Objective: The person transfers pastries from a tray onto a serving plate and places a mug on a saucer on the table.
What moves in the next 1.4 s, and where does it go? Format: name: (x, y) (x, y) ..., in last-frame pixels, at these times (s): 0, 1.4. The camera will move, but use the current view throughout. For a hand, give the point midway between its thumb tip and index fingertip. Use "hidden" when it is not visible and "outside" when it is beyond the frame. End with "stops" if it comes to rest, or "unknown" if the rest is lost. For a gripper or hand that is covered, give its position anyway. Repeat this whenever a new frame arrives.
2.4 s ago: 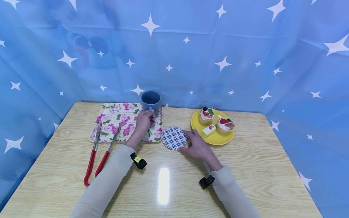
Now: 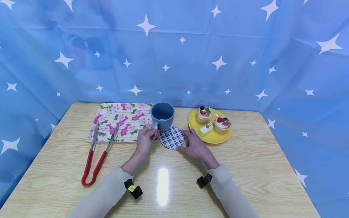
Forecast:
blue mug: (162, 116) (172, 127)
left hand: (160, 131) (171, 143)

